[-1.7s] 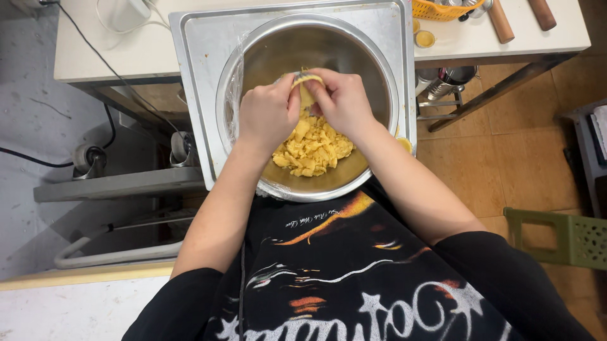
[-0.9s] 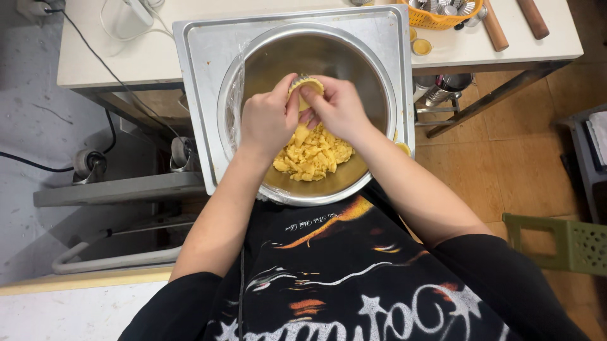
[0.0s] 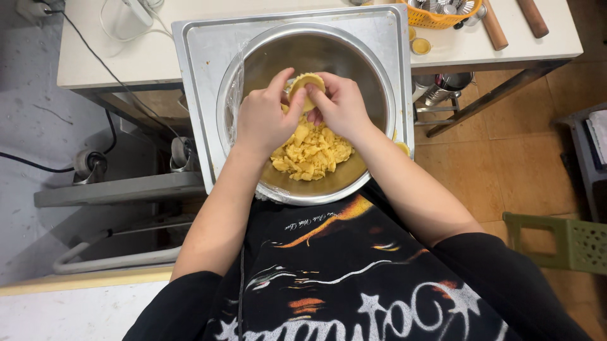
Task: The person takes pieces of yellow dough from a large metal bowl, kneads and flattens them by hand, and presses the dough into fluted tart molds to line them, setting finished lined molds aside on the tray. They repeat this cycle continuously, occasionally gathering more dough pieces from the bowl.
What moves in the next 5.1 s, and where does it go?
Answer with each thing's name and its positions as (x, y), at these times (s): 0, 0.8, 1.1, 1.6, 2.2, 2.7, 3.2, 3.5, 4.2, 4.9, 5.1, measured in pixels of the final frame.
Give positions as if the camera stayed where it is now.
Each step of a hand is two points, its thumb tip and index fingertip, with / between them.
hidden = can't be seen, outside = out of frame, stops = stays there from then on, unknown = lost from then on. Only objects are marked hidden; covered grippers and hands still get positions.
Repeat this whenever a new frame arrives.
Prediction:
fluted tart mold lined with yellow dough: (306, 92) (318, 80) (310, 94) (318, 91) (312, 100) (313, 100) (317, 94) stops
left hand: (300, 93)/(293, 74) (290, 86)/(292, 83) (306, 88)/(286, 103) (293, 79)/(294, 80) (294, 76)/(290, 91) (307, 85)/(289, 104) (296, 81)/(296, 86) (302, 84)/(294, 99) (302, 82)/(283, 110) (295, 81)/(297, 85) (295, 76)/(297, 82)
right hand: (308, 87)/(301, 86) (320, 78)/(309, 83) (312, 91)/(309, 83) (316, 85)/(311, 78) (308, 93)/(299, 90) (309, 94)/(308, 89) (314, 90)/(309, 81) (313, 92)/(309, 82) (316, 87)/(315, 80) (313, 89)/(306, 87) (315, 89)/(308, 78)

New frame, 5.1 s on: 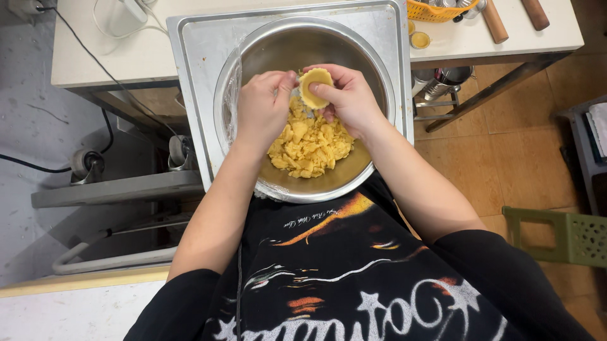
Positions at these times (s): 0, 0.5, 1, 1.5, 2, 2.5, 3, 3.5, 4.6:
fluted tart mold lined with yellow dough: (316, 88) (312, 97) (318, 83) (311, 92) (312, 94) (311, 96) (317, 86) (322, 80) (306, 111)
left hand: (293, 73)/(295, 79) (291, 78)/(291, 90) (305, 88)/(296, 98) (299, 77)/(289, 91) (295, 74)/(294, 73) (295, 76)/(291, 94) (305, 87)/(296, 96) (296, 91)/(295, 99) (298, 83)/(308, 76)
right hand: (313, 85)/(306, 74) (309, 88)/(301, 89) (318, 81)/(311, 68) (312, 84)/(309, 80) (310, 88)/(304, 80) (308, 86)/(303, 87) (317, 77)/(315, 73) (325, 70)/(326, 64) (302, 102)/(299, 91)

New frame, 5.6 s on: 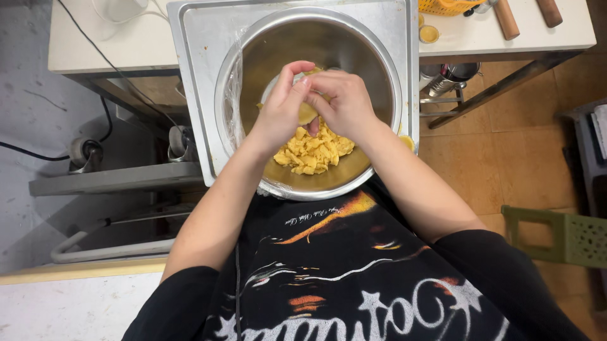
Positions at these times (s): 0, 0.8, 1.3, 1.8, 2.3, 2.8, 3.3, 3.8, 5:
left hand: (308, 75)/(319, 64) (298, 83)/(306, 63) (295, 75)/(296, 48) (297, 80)/(297, 56) (294, 78)/(286, 49) (301, 76)/(302, 51) (282, 69)/(292, 49) (280, 62)/(297, 45) (291, 67)/(312, 63)
right hand: (302, 94)/(299, 86) (300, 95)/(297, 89) (303, 91)/(297, 85) (298, 93)/(295, 87) (304, 93)/(300, 87) (303, 93)/(299, 85) (314, 82)/(298, 68) (302, 92)/(296, 74) (304, 91)/(301, 83)

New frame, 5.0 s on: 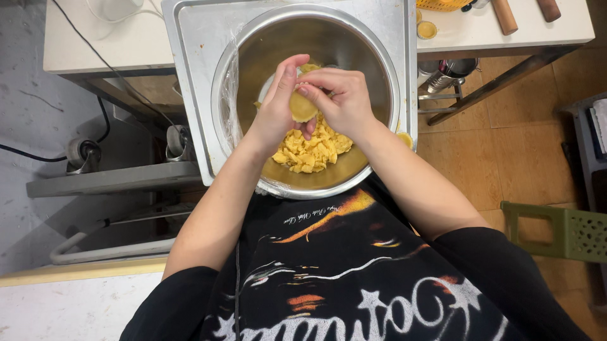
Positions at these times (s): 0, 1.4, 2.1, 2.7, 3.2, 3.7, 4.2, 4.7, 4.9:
fluted tart mold lined with yellow dough: (303, 102) (294, 94) (295, 94) (408, 35) (395, 95) (403, 96) stops
left hand: (287, 65)/(309, 60) (264, 58)/(295, 56) (265, 59)/(294, 56) (270, 70)/(287, 59) (272, 77)/(287, 69) (262, 65)/(281, 55) (273, 69)/(289, 61) (278, 73)/(291, 63) (274, 73)/(287, 59)
right hand: (301, 89)/(298, 80) (307, 90)/(299, 65) (315, 78)/(306, 46) (382, 67)/(404, 20) (379, 97)/(391, 70) (437, 55)/(436, 48) (364, 127)/(383, 89) (356, 131)/(375, 88) (411, 100)/(438, 62)

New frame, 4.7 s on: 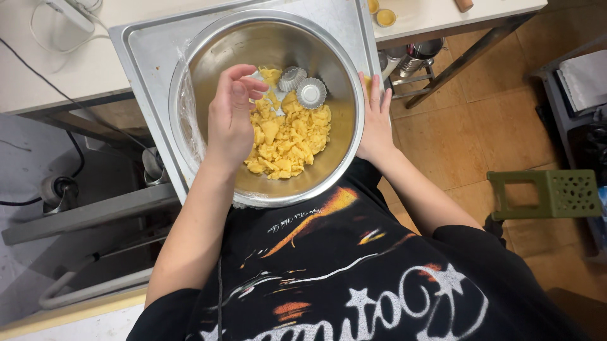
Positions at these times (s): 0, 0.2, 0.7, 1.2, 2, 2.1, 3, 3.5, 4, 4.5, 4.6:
handful of yellow dough: hidden hidden (268, 128) (268, 146) (289, 94) (283, 94) (275, 97) (293, 92) (308, 90) (281, 107) (278, 106)
left hand: (240, 83)/(255, 71) (236, 83)/(249, 67) (218, 85)/(230, 60) (224, 87)/(240, 67) (223, 83)/(244, 72) (247, 87)/(257, 73) (280, 90)/(269, 79) (246, 78)/(256, 95) (263, 82)/(266, 78) (292, 102)/(280, 95) (285, 97)/(277, 92)
right hand: (333, 127)/(345, 82) (380, 90)/(400, 49) (287, 138)/(271, 100) (267, 170)/(274, 146) (267, 89)/(268, 91) (290, 63)/(271, 69) (289, 104)/(270, 78) (278, 113)/(269, 88) (284, 94)/(287, 92) (281, 122)/(274, 117) (279, 119)/(274, 109)

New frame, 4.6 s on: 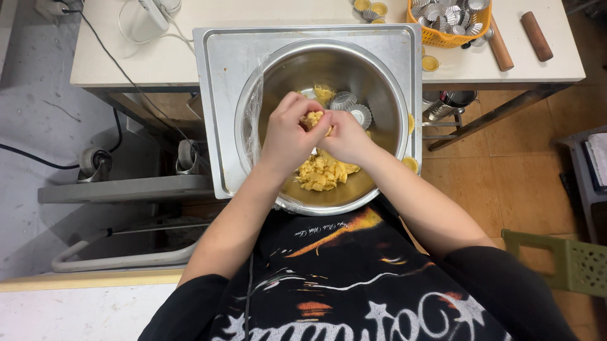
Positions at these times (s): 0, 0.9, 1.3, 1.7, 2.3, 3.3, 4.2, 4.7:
handful of yellow dough: (318, 123) (323, 116) (319, 129) (310, 130) (343, 97) (332, 114) (322, 104) (316, 106)
left hand: (328, 116)/(321, 110) (344, 131)/(331, 88) (347, 136)/(332, 116) (306, 94)/(313, 116) (296, 75)/(310, 48) (309, 103)/(331, 102) (288, 71)/(312, 94) (279, 68)/(304, 84)
right hand: (314, 135)/(310, 125) (367, 77)/(313, 86) (378, 92)/(300, 110) (339, 138)/(325, 64) (341, 59)/(334, 72) (364, 52)/(346, 93) (351, 77)/(333, 94) (336, 73)/(321, 87)

